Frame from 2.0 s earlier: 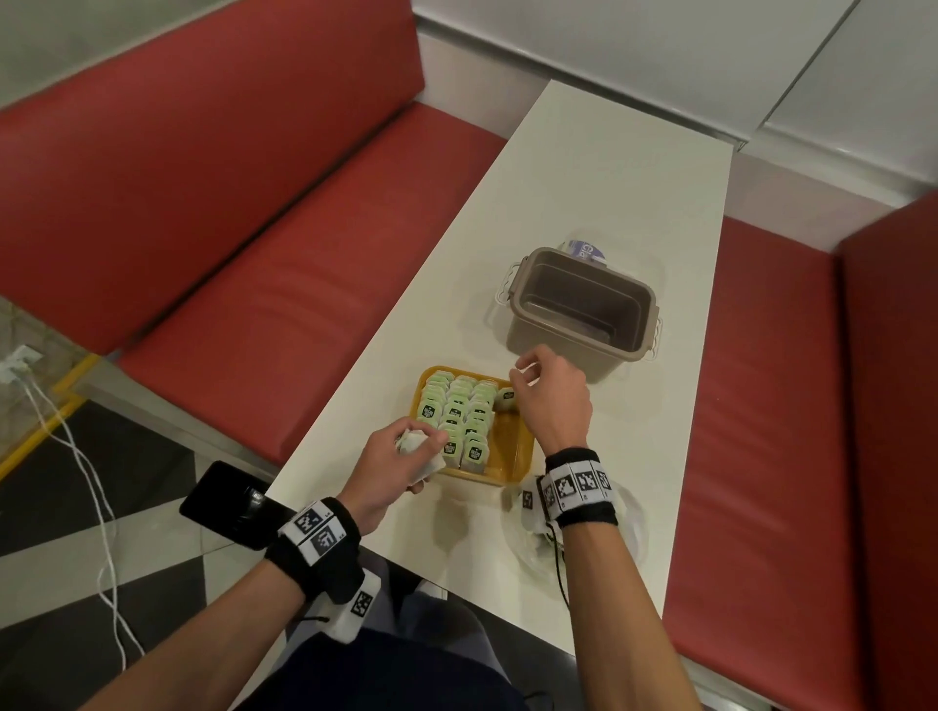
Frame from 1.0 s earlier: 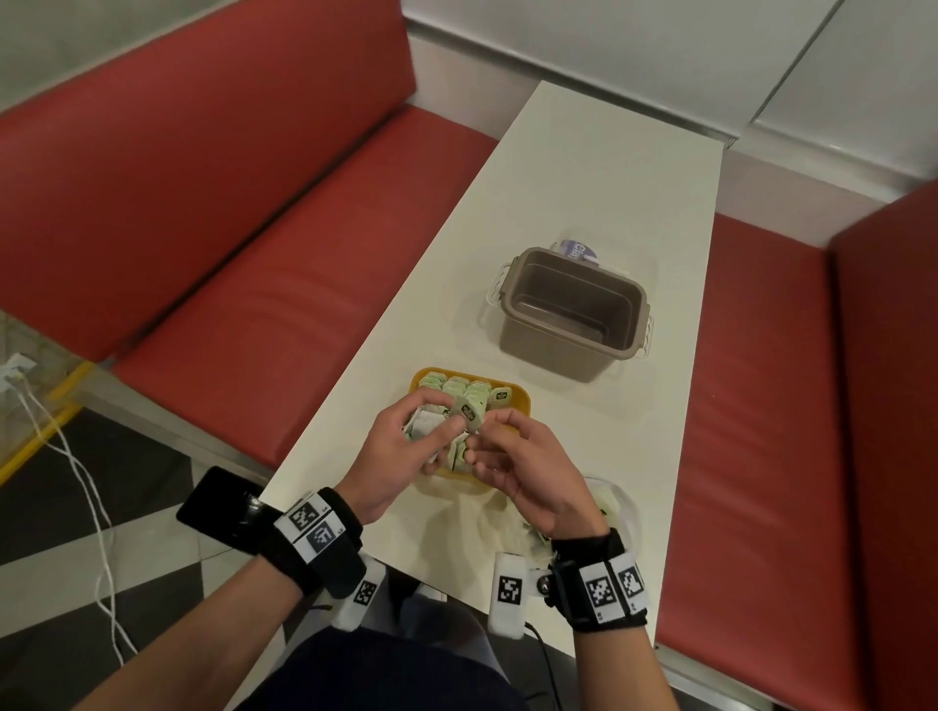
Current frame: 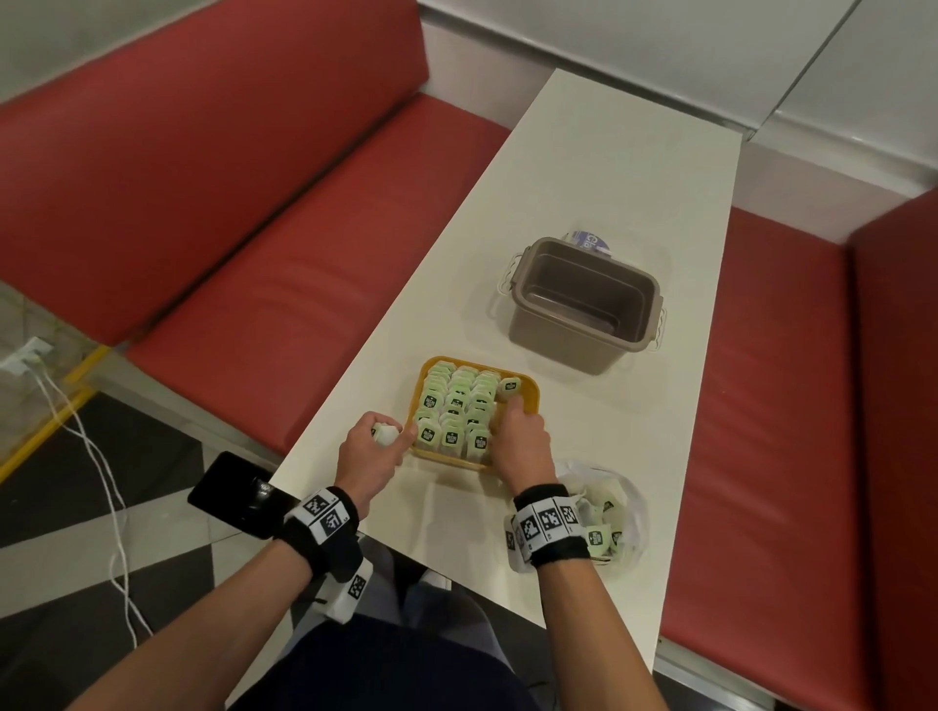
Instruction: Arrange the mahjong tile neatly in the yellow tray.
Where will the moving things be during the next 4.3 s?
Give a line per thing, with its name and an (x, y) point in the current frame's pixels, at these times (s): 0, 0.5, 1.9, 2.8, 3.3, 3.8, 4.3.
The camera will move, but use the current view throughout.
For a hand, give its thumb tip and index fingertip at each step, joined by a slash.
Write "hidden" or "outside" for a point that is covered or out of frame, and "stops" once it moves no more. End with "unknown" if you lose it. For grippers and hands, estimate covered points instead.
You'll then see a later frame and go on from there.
handful of green and white mahjong tiles: (384, 434) (383, 430) (432, 410) (436, 408) (427, 412) (425, 403) (386, 413)
green and white mahjong tile: hidden hidden (463, 403) (482, 404) (468, 395) (468, 380) (514, 390)
left hand: (416, 423)/(398, 429) (416, 422)/(398, 426) (456, 395)/(450, 406) (465, 400)/(474, 385) (458, 399)/(444, 415) (455, 389)/(455, 399) (421, 416)/(398, 418)
right hand: (505, 434)/(507, 405) (482, 450)/(503, 417) (475, 398)/(496, 398) (491, 406)/(503, 410) (516, 396)/(518, 394) (484, 373)/(477, 377) (530, 386)/(528, 387)

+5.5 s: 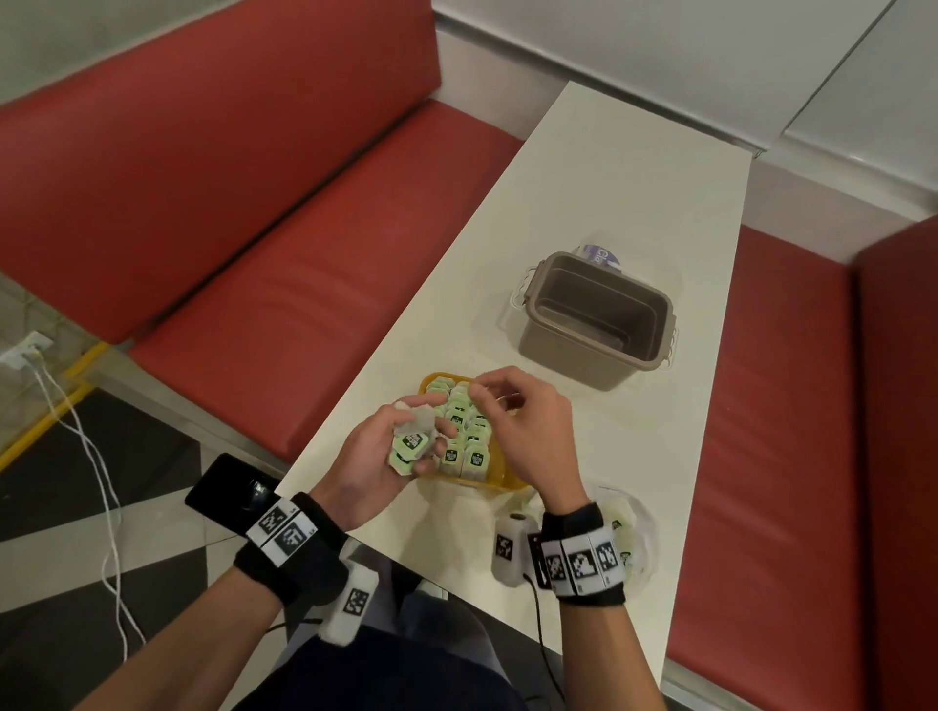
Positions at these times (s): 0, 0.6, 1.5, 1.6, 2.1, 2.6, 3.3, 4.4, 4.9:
handful of green and white mahjong tiles: (410, 443) (428, 452) (439, 431) (446, 435) (387, 432) (389, 442) (403, 444) (410, 417) (426, 420)
green and white mahjong tile: hidden (443, 426) (495, 409) (491, 406) (519, 416) (504, 416) hidden hidden hidden
green and white mahjong tile: hidden hidden hidden hidden hidden hidden hidden (461, 414) (487, 405)
left hand: (416, 417)/(447, 404) (432, 410)/(477, 395) (469, 418)/(465, 424) (473, 421)/(470, 428) (416, 427)/(401, 425) (413, 442)/(404, 436) (420, 419)/(423, 389) (458, 414)/(458, 409) (469, 415)/(463, 411)
right hand: (476, 385)/(474, 388) (467, 403)/(461, 419) (509, 405)/(512, 398) (508, 402)/(508, 397) (535, 406)/(524, 401) (527, 399)/(515, 399) (464, 388)/(465, 384) (472, 414)/(481, 398) (507, 402)/(514, 399)

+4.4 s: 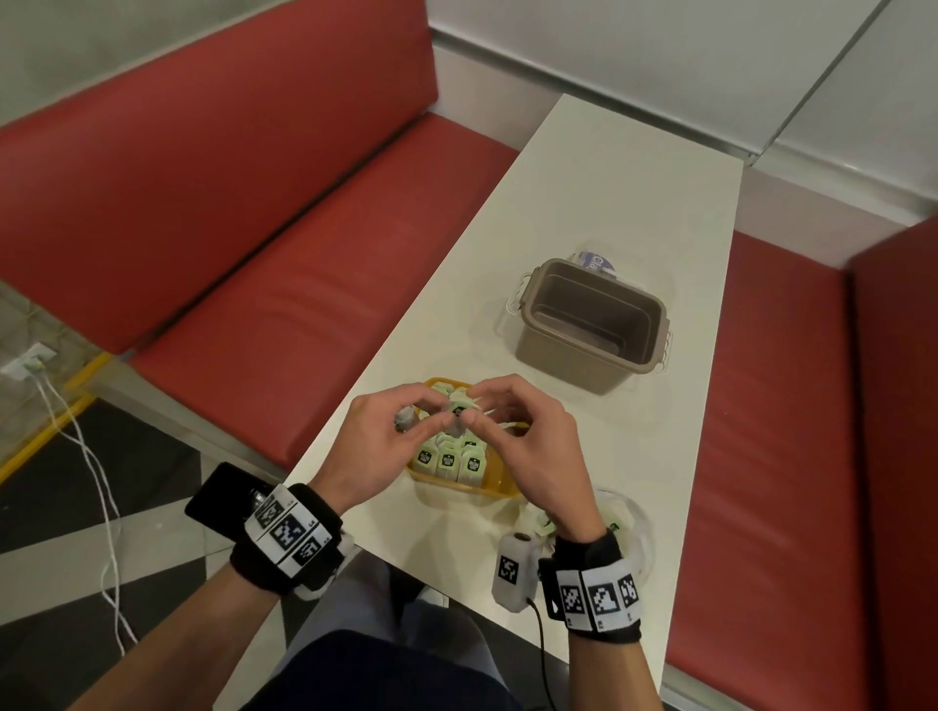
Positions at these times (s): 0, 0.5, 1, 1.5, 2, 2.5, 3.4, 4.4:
handful of green and white mahjong tiles: (406, 419) (422, 423) (401, 449) (403, 453) hidden hidden hidden hidden
green and white mahjong tile: (456, 416) (482, 407) (507, 427) (501, 426) hidden hidden hidden hidden
green and white mahjong tile: hidden hidden hidden hidden (412, 461) (445, 401) (484, 396) (512, 415)
left hand: (453, 417)/(453, 412) (464, 418)/(459, 414) (402, 460)/(417, 436) (413, 469)/(422, 436) (418, 394)/(433, 402) (446, 421)/(450, 409) (444, 449)/(456, 400) (433, 453)/(448, 426)
right hand: (467, 416)/(476, 400) (502, 404)/(508, 401) (529, 415)/(519, 417) (515, 415)/(516, 409) (420, 458)/(413, 430) (452, 405)/(460, 406) (499, 383)/(502, 389) (528, 417)/(519, 415)

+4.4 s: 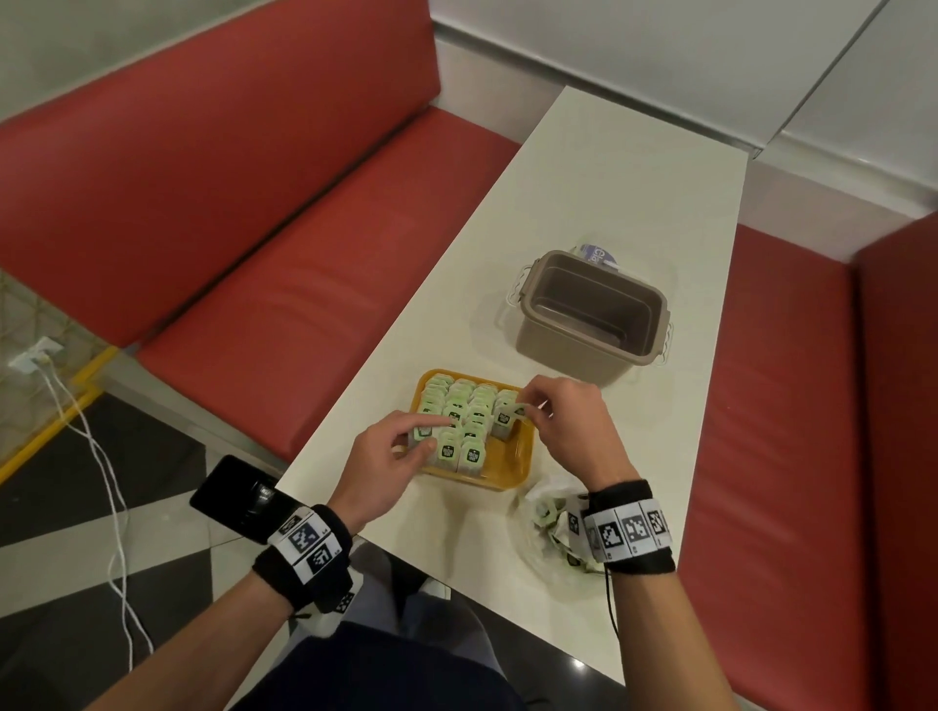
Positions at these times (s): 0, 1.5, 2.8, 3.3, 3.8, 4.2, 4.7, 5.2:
green and white mahjong tile: (511, 406) (494, 408) (506, 430) (506, 430) (506, 430) (506, 430) hidden hidden
handful of green and white mahjong tiles: hidden hidden hidden (567, 523) (568, 525) (578, 519) (558, 461) (464, 450)
left hand: (432, 443)/(446, 416) (416, 419)/(407, 403) (543, 510)/(547, 499) (525, 571)/(539, 555) (529, 561)/(543, 555) (536, 554)/(547, 549) (504, 410)/(525, 409) (468, 404)/(494, 403)
right hand: (527, 408)/(518, 406) (497, 409)/(501, 403) (599, 514)/(595, 506) (584, 546)/(585, 518) (584, 542)/(585, 529) (584, 524)/(596, 523) (545, 475)/(553, 452) (443, 452)/(486, 418)

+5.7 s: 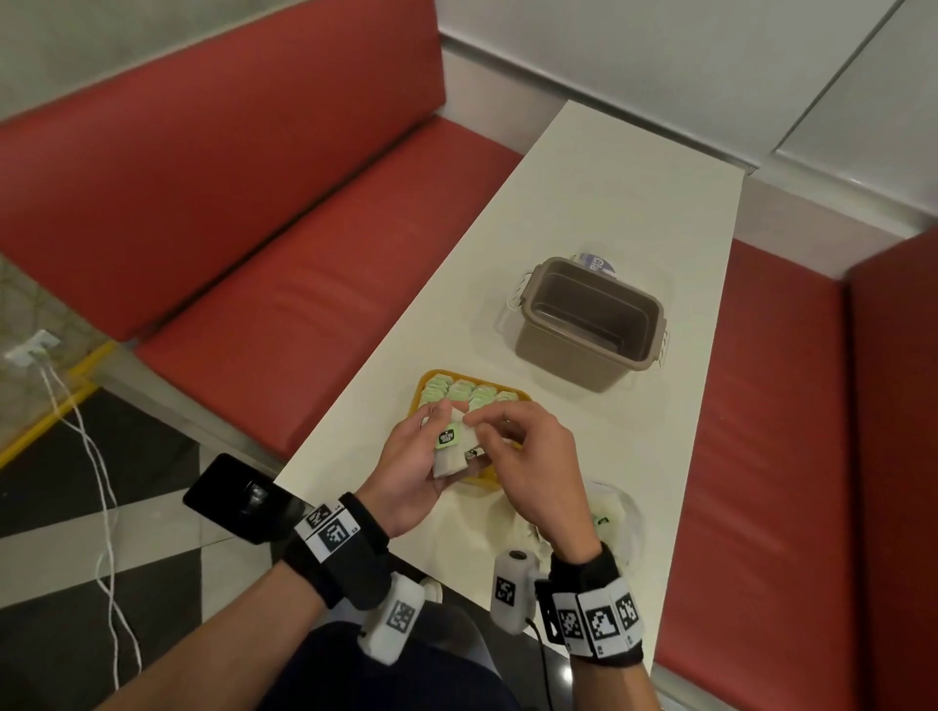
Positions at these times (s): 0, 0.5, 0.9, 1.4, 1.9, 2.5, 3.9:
handful of green and white mahjong tiles: (456, 446) (451, 452) (462, 434) (427, 448) (407, 464) (427, 452) (384, 439)
green and white mahjong tile: hidden (506, 424) (504, 422) (512, 406) (497, 438) hidden hidden
left hand: (447, 401)/(472, 409) (470, 399)/(476, 426) (502, 431)/(500, 424) (442, 410)/(446, 420) (420, 444)/(428, 440) (442, 432)/(448, 435) (416, 436)/(401, 436)
right hand: (485, 423)/(468, 418) (522, 412)/(513, 408) (508, 415)/(500, 407) (521, 404)/(515, 401) (517, 420)/(508, 423) (478, 388)/(480, 400) (507, 422)/(502, 424)

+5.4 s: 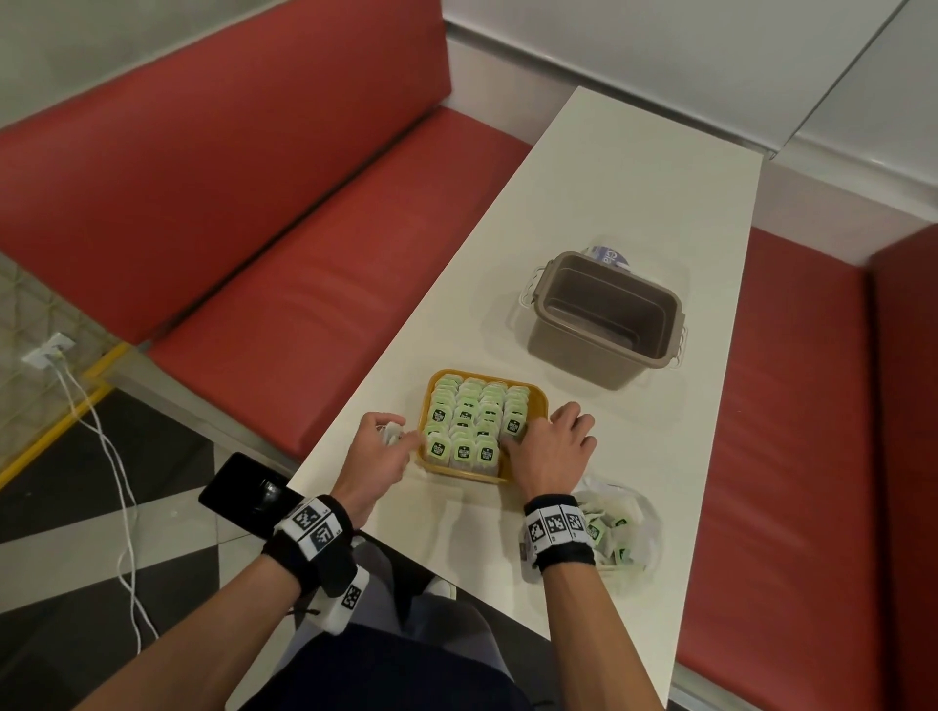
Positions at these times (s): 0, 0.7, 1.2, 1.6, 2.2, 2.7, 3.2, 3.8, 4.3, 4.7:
handful of green and white mahjong tiles: (390, 432) (437, 435) (429, 425) (431, 423) (387, 443) (396, 446) (410, 432) (451, 440) (435, 431) (430, 424)
green and white mahjong tile: hidden hidden (464, 422) (478, 406) (513, 440) (513, 434) hidden hidden hidden (512, 433)
green and white mahjong tile: hidden hidden hidden hidden hidden hidden hidden hidden (485, 427) (505, 403)
left hand: (420, 434)/(405, 422) (445, 408)/(455, 405) (450, 403)/(446, 411) (464, 420)/(459, 415) (419, 438)/(405, 439) (425, 449)/(414, 439) (418, 431)/(434, 408) (473, 437)/(473, 408) (468, 428)/(471, 429) (464, 418)/(459, 415)
right hand: (501, 436)/(533, 444) (455, 404)/(452, 396) (461, 423)/(464, 404) (487, 404)/(484, 398) (531, 426)/(519, 428) (536, 429)/(535, 420) (502, 406)/(503, 400) (461, 417)/(469, 425) (492, 417)/(496, 409) (524, 401)/(527, 399)

